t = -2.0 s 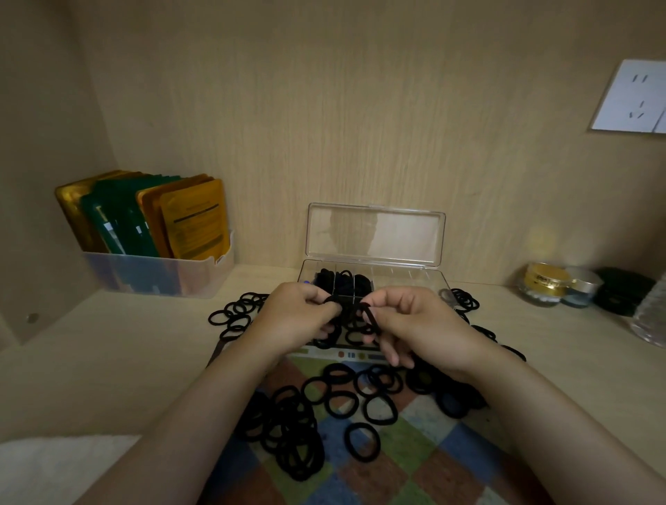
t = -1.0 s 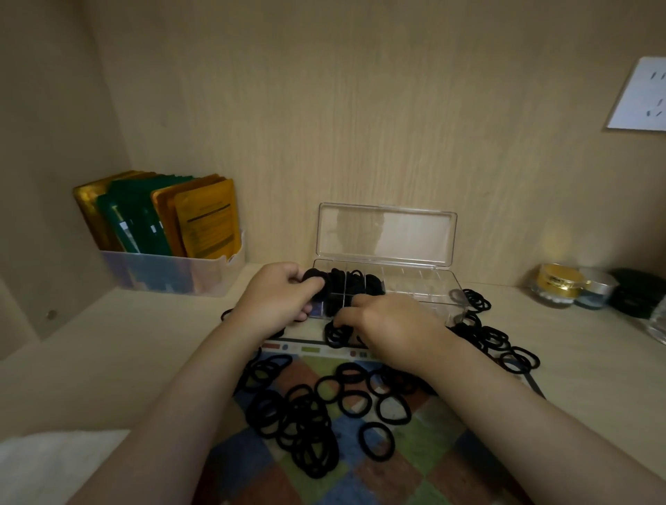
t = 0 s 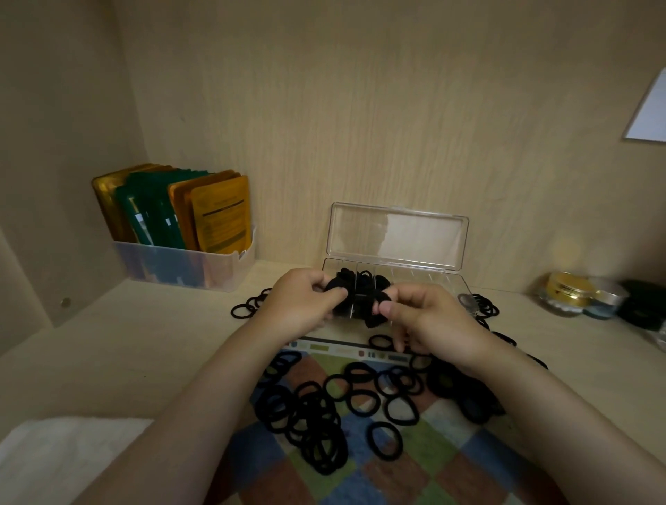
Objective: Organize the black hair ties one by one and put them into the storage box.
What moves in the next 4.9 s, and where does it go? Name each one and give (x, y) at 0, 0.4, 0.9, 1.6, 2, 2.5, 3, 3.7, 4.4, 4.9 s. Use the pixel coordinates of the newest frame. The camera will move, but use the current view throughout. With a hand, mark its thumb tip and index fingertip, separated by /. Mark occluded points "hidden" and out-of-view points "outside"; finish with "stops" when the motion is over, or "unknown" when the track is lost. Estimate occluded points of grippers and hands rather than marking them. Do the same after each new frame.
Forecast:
bunch of black hair ties: (338, 294) (384, 321) (360, 303) (359, 305) (380, 314) (386, 315) (390, 309) (398, 284) (400, 299) (413, 304)
left hand: (345, 288)/(343, 296) (382, 311)/(388, 321) (361, 301)/(360, 305) (362, 304)/(358, 307) (388, 315)/(386, 320) (383, 317)/(388, 319) (383, 310)/(379, 303) (386, 281)/(391, 263) (398, 304)/(396, 269) (392, 302)/(400, 284)
right hand: (379, 303)/(377, 317) (388, 313)/(388, 330) (392, 323)/(392, 321) (376, 376)/(375, 370) (388, 305)/(384, 310) (382, 307)/(391, 311) (385, 310)/(380, 316) (399, 281)/(405, 288) (417, 292)/(402, 304) (443, 300)/(421, 299)

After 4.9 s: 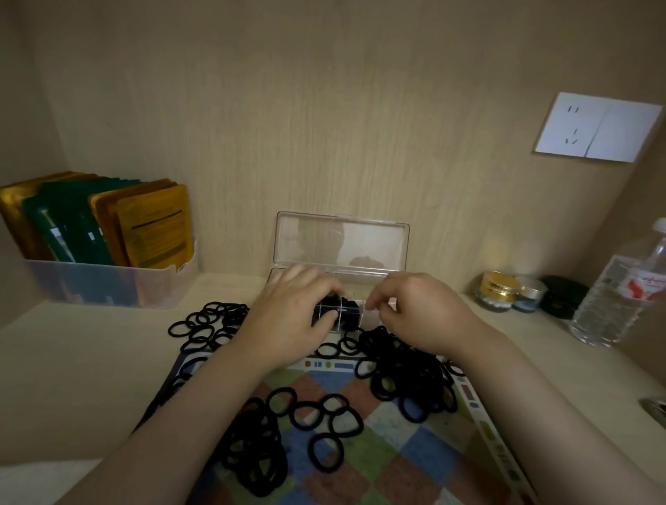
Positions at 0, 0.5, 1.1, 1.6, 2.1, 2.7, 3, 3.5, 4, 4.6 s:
bunch of black hair ties: hidden (366, 340) (355, 331) (335, 341) (334, 336) (347, 336) (348, 333) (346, 333) (335, 336) (346, 334)
left hand: (335, 309)/(342, 291) (358, 350)/(372, 316) (353, 322)/(360, 309) (342, 336)/(342, 340) (341, 328)/(337, 339) (348, 334)/(354, 335) (349, 332)/(354, 338) (344, 331)/(347, 332) (336, 333)/(342, 339) (353, 331)/(363, 334)
right hand: (384, 304)/(364, 305) (357, 341)/(393, 339) (359, 316)/(363, 342) (369, 326)/(366, 333) (361, 353)/(363, 351) (350, 327)/(353, 331) (351, 321)/(360, 319) (357, 319)/(348, 327) (388, 388)/(371, 373) (349, 326)/(356, 346)

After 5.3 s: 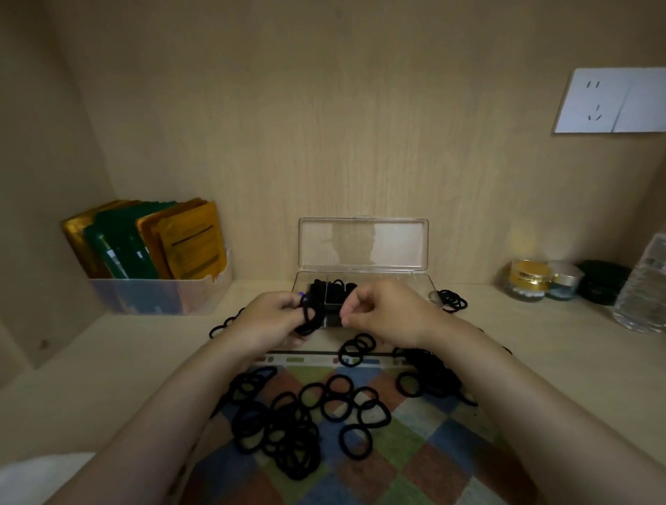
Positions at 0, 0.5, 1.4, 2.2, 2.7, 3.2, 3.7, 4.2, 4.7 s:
bunch of black hair ties: (311, 314) (300, 324) (317, 328) (300, 325) (307, 333) (327, 332) (311, 326) (323, 334) (326, 330)
left hand: (314, 311)/(317, 316) (307, 320)/(305, 323) (316, 333)/(325, 325) (297, 321)/(298, 314) (309, 327)/(309, 322) (327, 319)/(334, 324) (309, 317)/(311, 325) (325, 317)/(329, 324) (324, 323)/(321, 320)
right hand: (344, 317)/(343, 322) (349, 342)/(361, 341) (324, 314)/(328, 328) (333, 393)/(309, 384) (322, 345)/(315, 348) (331, 315)/(333, 316) (338, 301)/(333, 297) (324, 315)/(330, 316) (355, 395)/(348, 382)

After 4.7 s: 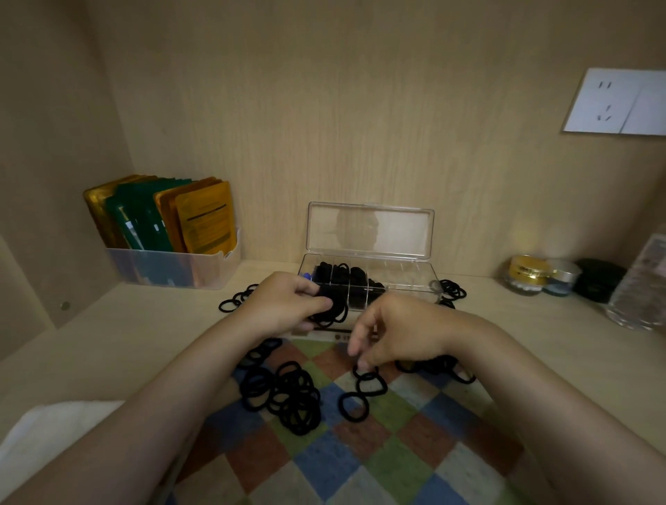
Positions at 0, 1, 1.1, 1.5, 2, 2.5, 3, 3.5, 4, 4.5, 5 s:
bunch of black hair ties: (331, 307) (325, 329) (324, 328) (334, 325) (361, 266) (374, 236) (378, 263) (377, 274) (378, 276) (375, 277) (372, 275)
left hand: (329, 300)/(327, 297) (325, 326)/(326, 322) (324, 324)/(325, 322) (338, 320)/(341, 317) (355, 260)/(364, 258) (363, 232)/(365, 225) (352, 249)/(362, 244) (366, 269)/(370, 248) (368, 269)/(374, 254) (372, 276)/(371, 254) (372, 276)/(370, 256)
right hand: (356, 366)/(350, 354) (349, 397)/(342, 394) (345, 385)/(342, 385) (340, 307)/(337, 307) (359, 257)/(367, 249) (367, 228)/(363, 228) (367, 257)/(381, 263) (379, 268)/(383, 273) (388, 261)/(378, 257) (388, 267)/(375, 268) (377, 275)/(374, 289)

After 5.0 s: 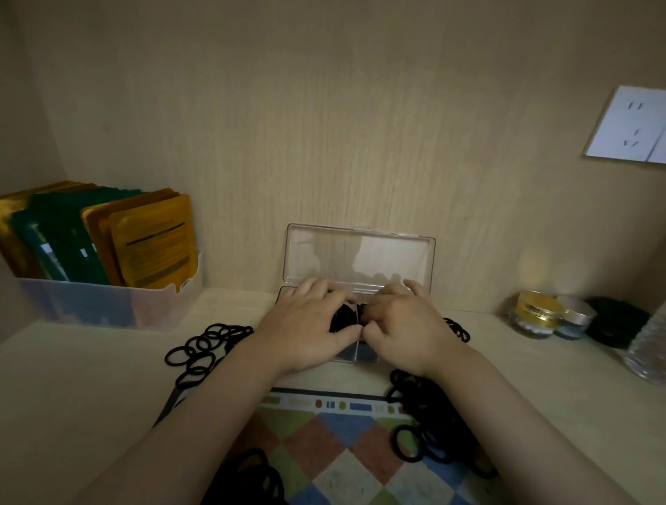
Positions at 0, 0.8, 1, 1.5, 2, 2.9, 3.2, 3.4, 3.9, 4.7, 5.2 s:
black hair tie: hidden (397, 290) (394, 317) (389, 348) stops
bunch of black hair ties: hidden hidden hidden hidden (222, 502) (252, 379) (241, 384) (229, 382) (241, 406) (257, 391) (241, 390)
left hand: (364, 322)/(360, 294) (373, 325)/(369, 286) (374, 334)/(369, 286) (371, 328)/(372, 291) (201, 423)/(214, 415) (252, 376)/(251, 377) (247, 377)/(257, 366) (231, 375)/(247, 355) (238, 399)/(250, 367) (258, 376)/(277, 365) (239, 372)/(264, 358)
right hand: (371, 321)/(365, 335) (393, 284)/(376, 278) (393, 310)/(376, 300) (384, 306)/(376, 308) (232, 439)/(224, 417) (271, 416)/(266, 419) (268, 401)/(260, 411) (247, 447)/(245, 434) (258, 405)/(259, 409) (260, 380)/(239, 374) (246, 391)/(229, 357)

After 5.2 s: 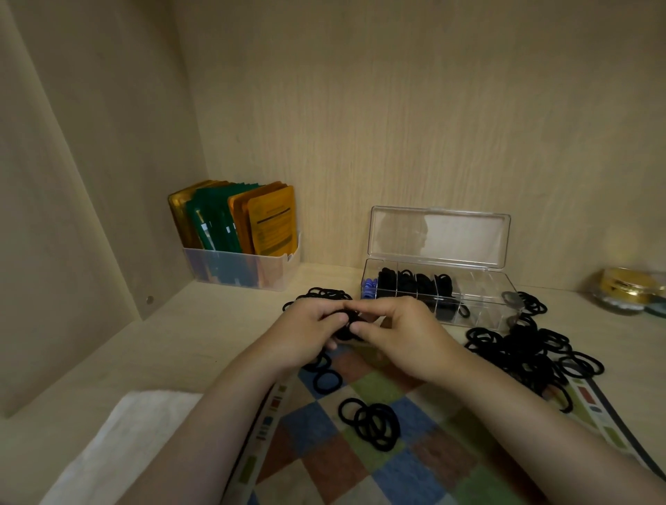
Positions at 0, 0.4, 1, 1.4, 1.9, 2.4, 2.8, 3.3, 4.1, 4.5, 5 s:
bunch of black hair ties: (349, 325) (358, 330) (341, 326) (343, 321) (362, 323) (357, 323) (353, 323) (322, 310) (298, 301) (329, 307) (325, 307)
small cluster of black hair ties: (373, 423) (373, 423) (372, 425) (369, 385) (368, 323) hidden hidden hidden hidden hidden hidden
left hand: (345, 314)/(363, 306) (359, 328)/(370, 308) (343, 320)/(344, 291) (345, 315)/(350, 298) (357, 316)/(369, 300) (350, 314)/(362, 302) (350, 313)/(358, 297) (323, 308)/(324, 285) (308, 301)/(305, 277) (326, 307)/(329, 286) (327, 301)/(332, 292)
right hand: (354, 324)/(340, 299) (355, 323)/(361, 324) (375, 432)/(341, 413) (368, 388)/(361, 383) (367, 323)/(367, 323) (370, 305)/(365, 310) (362, 305)/(369, 309) (330, 298)/(328, 300) (327, 364)/(330, 363) (340, 291)/(341, 303) (332, 298)/(331, 300)

